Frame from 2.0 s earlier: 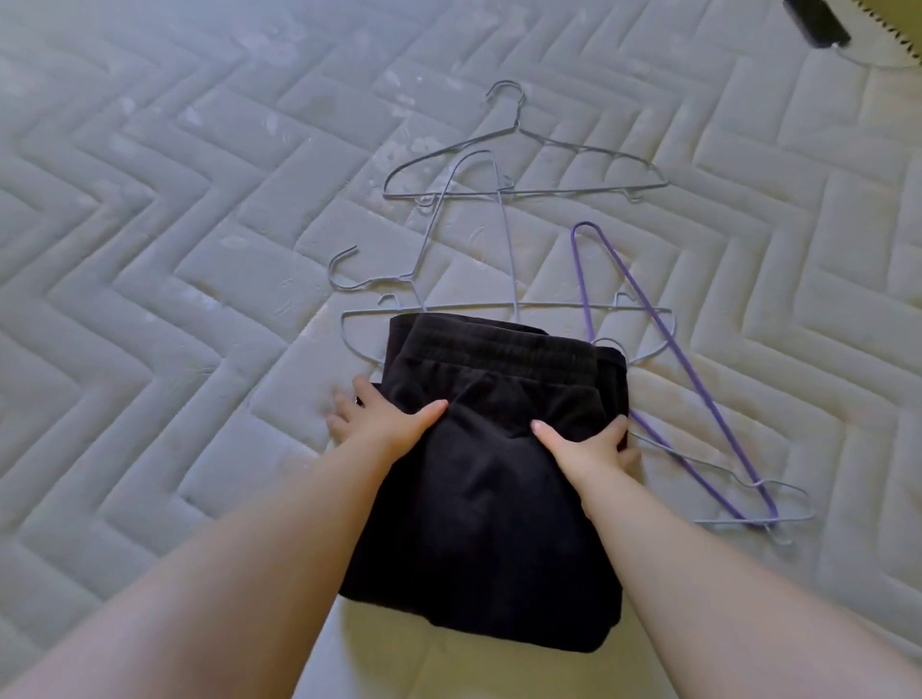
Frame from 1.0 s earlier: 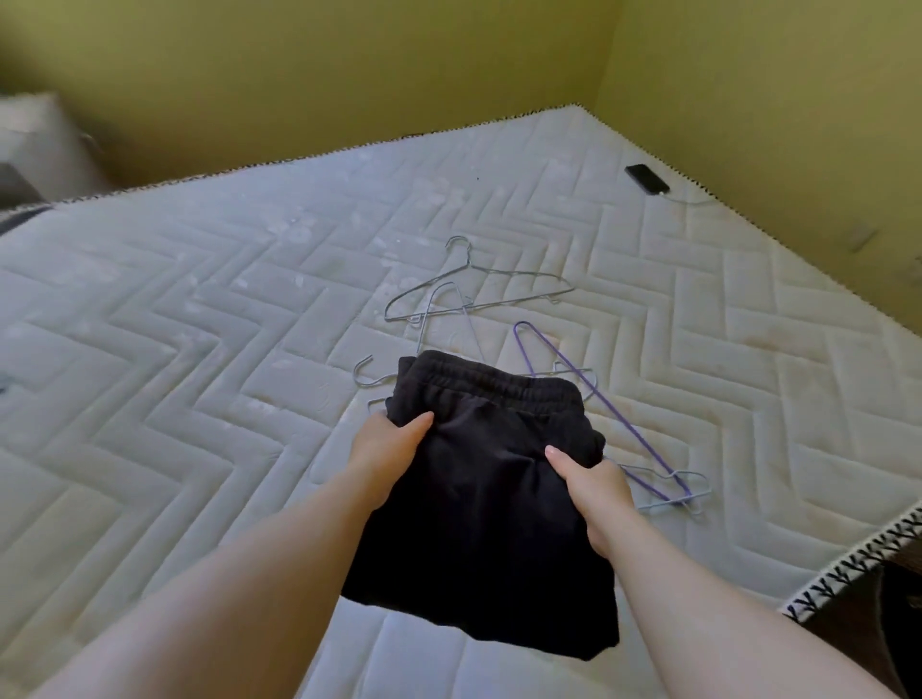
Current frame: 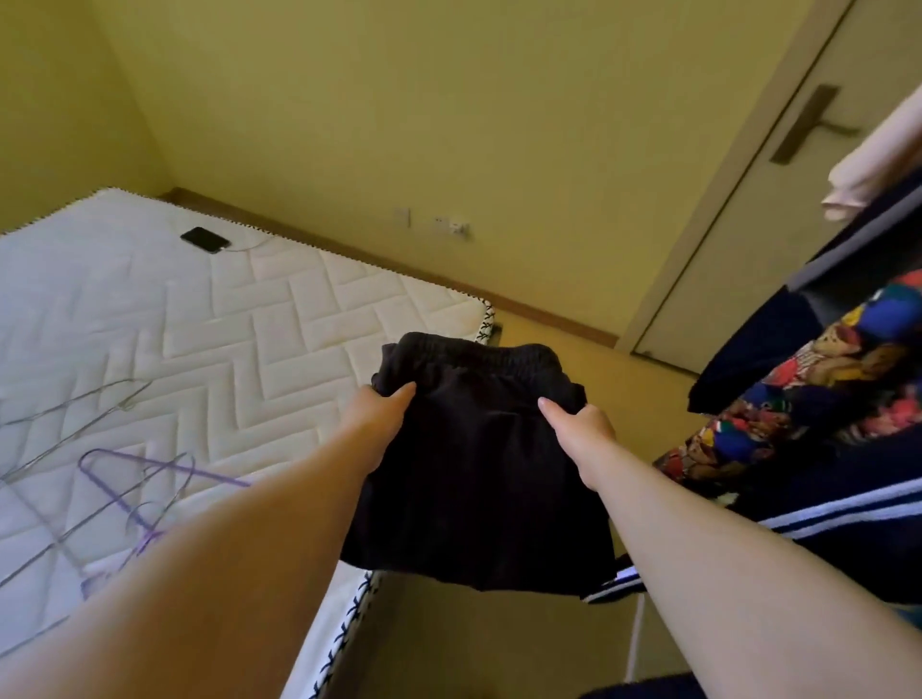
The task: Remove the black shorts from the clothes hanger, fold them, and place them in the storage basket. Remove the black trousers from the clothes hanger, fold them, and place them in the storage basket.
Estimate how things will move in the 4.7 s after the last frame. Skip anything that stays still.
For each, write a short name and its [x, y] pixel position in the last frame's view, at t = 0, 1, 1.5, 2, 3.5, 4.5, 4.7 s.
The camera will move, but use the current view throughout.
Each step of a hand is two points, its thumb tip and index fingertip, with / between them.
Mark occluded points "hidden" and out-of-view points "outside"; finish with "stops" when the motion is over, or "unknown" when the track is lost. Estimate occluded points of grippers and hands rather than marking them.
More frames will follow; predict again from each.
black shorts: [480, 464] [551, 435] [526, 489] [525, 496] [557, 497] stops
left hand: [412, 375]/[396, 392] [523, 383]/[508, 392] [495, 451]/[486, 443] [518, 492]/[508, 461] [628, 353]/[616, 328] unknown
right hand: [543, 391]/[569, 407] [584, 404]/[598, 420] [559, 469]/[576, 475] [535, 493]/[548, 486] [666, 384]/[676, 385] unknown

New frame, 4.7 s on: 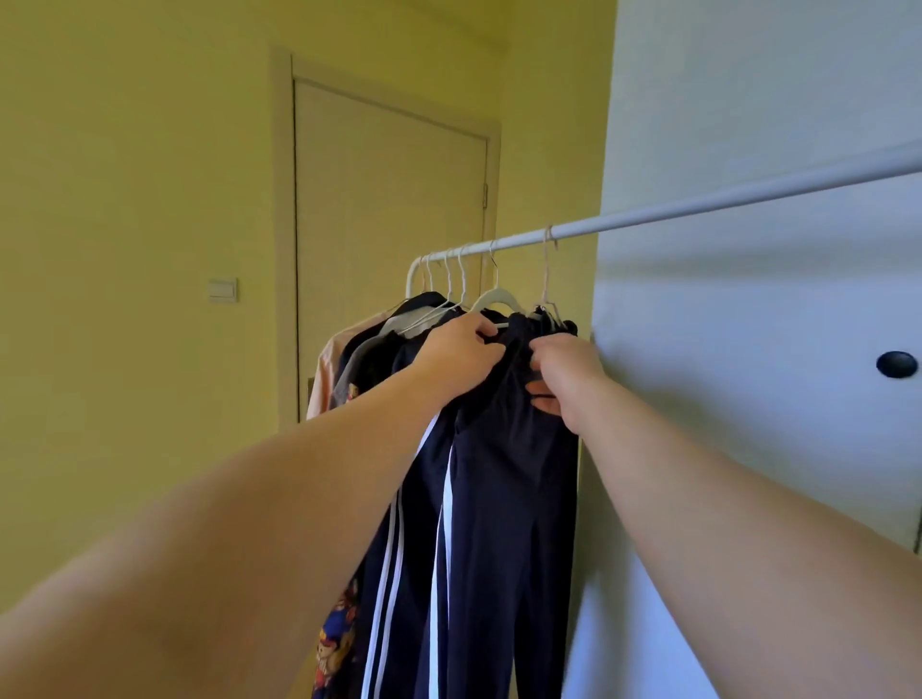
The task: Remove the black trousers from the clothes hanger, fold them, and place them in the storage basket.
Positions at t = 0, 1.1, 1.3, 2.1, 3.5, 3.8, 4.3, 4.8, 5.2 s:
black trousers with white side stripes: [507, 512] [491, 465] [488, 471] [449, 496] [312, 649] outside hidden hidden hidden
pale pink wire hanger: [546, 303] [542, 304] [533, 304] [513, 300] [530, 350] [530, 350] hidden hidden hidden
left hand: [502, 343]/[498, 332] [497, 341]/[490, 330] [450, 354]/[441, 341] [371, 370]/[349, 342] [227, 430]/[235, 415] outside unknown
right hand: [538, 354]/[521, 345] [504, 312]/[497, 321] [491, 311]/[487, 313] [493, 278]/[470, 276] [286, 520]/[280, 498] [59, 574]/[76, 564] unknown

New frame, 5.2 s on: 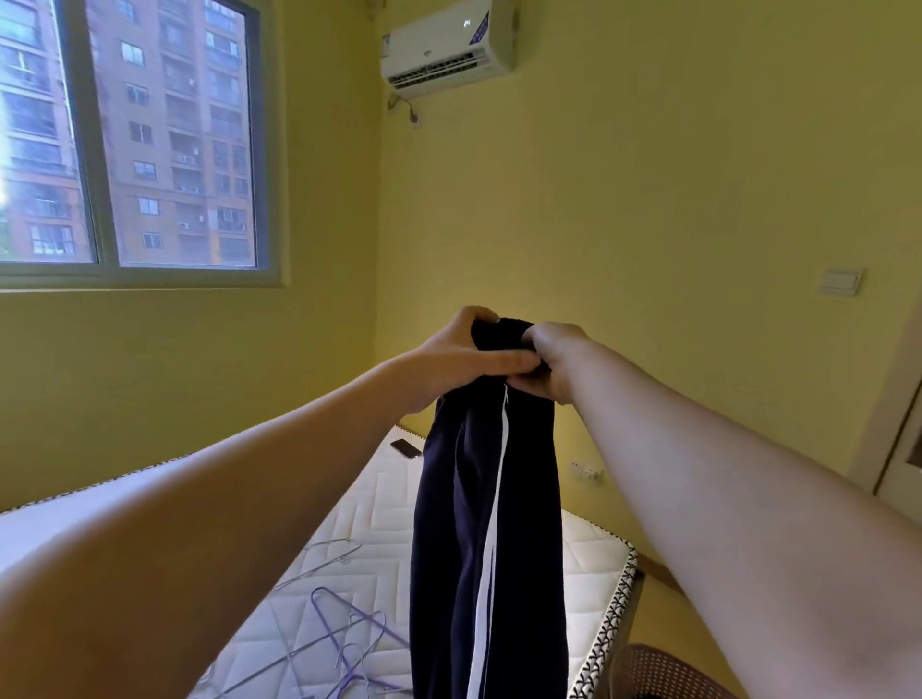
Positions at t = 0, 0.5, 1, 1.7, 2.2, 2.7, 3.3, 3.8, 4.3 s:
black trousers with white side stripes: [490, 526] [479, 487] [448, 463] [351, 450] [124, 443] [140, 480] [293, 509] [264, 609] outside
left hand: [540, 363]/[505, 325] [431, 281]/[449, 241] [385, 237]/[384, 227] [274, 204]/[269, 180] outside outside/[12, 36] [265, 379]/[266, 373] [243, 511]/[252, 496] outside
right hand: [514, 353]/[505, 345] [483, 304]/[484, 290] [450, 210]/[465, 210] [371, 210]/[378, 189] outside [147, 47]/[175, 53] [321, 377]/[325, 371] [319, 506]/[312, 506] outside

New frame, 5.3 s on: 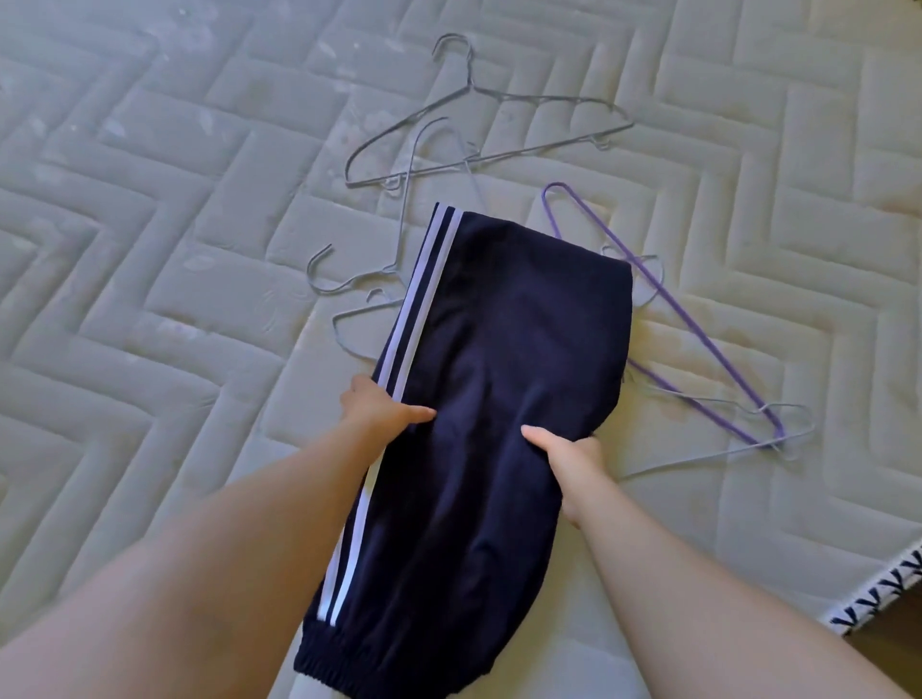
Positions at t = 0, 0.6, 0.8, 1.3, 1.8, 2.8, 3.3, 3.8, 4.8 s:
black trousers with white side stripes: [475, 440] [470, 455] [436, 505] [287, 462] [370, 637] [407, 590] outside outside outside
left hand: [432, 409]/[368, 389] [418, 416]/[417, 400] [361, 417]/[362, 396] outside/[42, 360] [270, 676]/[268, 663] [352, 578]/[335, 568] [390, 655]/[381, 625] outside outside
right hand: [520, 432]/[552, 437] [531, 437]/[548, 444] [512, 443]/[531, 437] [503, 571]/[543, 485] [425, 689]/[466, 669] [439, 583]/[472, 584] outside/[578, 677] outside outside

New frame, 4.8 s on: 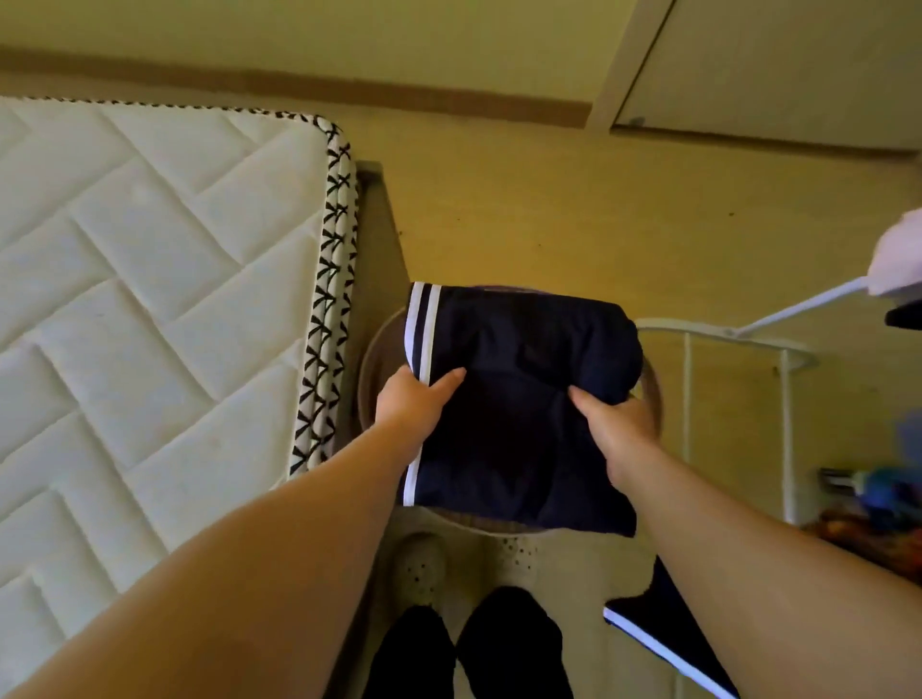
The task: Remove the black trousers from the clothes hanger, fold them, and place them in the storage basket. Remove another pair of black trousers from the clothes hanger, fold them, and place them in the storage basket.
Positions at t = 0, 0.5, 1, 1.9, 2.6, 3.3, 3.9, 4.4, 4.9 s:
black trousers with white side stripes: [519, 406] [517, 399] [511, 388] [510, 396] [505, 417] stops
left hand: [459, 362]/[431, 372] [477, 387]/[452, 381] [517, 373]/[512, 341] [502, 459]/[500, 395] [480, 469]/[476, 399] [561, 624]/[549, 425] unknown
right hand: [568, 378]/[594, 375] [549, 399]/[562, 404] [523, 374]/[530, 339] [512, 454]/[526, 402] [516, 476]/[526, 410] [683, 668]/[702, 496] unknown

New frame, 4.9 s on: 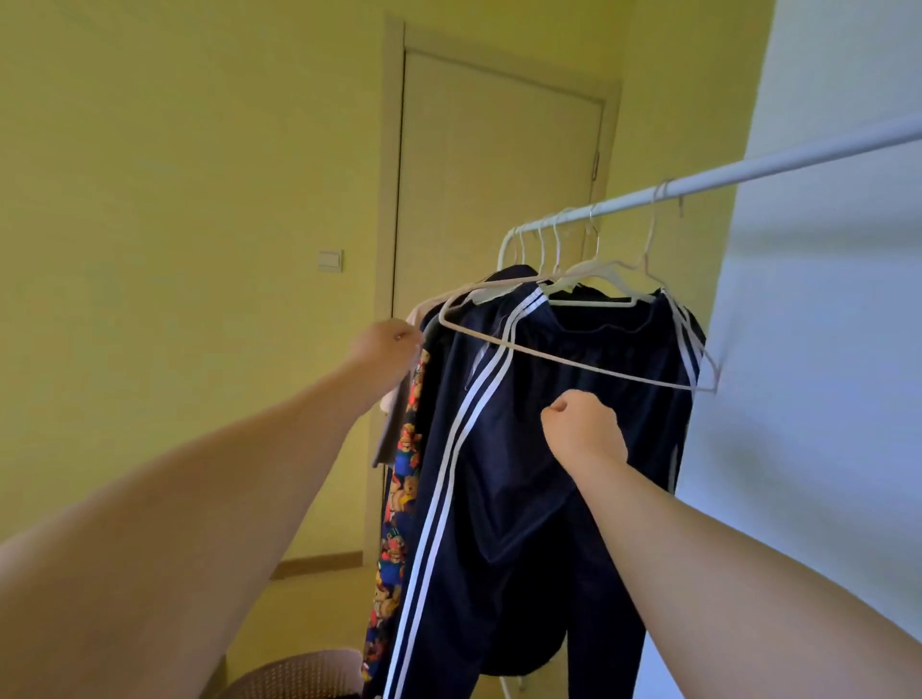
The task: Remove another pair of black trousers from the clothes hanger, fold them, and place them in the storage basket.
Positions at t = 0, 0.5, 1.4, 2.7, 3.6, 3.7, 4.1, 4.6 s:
pale pink wire hanger: [619, 320] [622, 314] outside outside hidden hidden hidden hidden
black trousers with white side stripes: [540, 483] [540, 483] [540, 483] [540, 483] [540, 483] [540, 483] [551, 457] [549, 433]
pale green hanger with metal hook: [594, 277] [594, 277] [594, 277] [594, 277] [594, 277] [594, 277] [598, 276] [576, 260]
left hand: [409, 334]/[428, 341] [551, 268]/[551, 279] outside outside [398, 326]/[410, 334] [449, 317]/[459, 327] [514, 305]/[520, 283] [524, 275]/[514, 273]
right hand: [556, 405]/[547, 409] [608, 337]/[600, 345] [46, 490]/[32, 494] outside [433, 329]/[420, 338] [487, 325]/[475, 336] [573, 337]/[571, 339] [573, 307]/[570, 304]

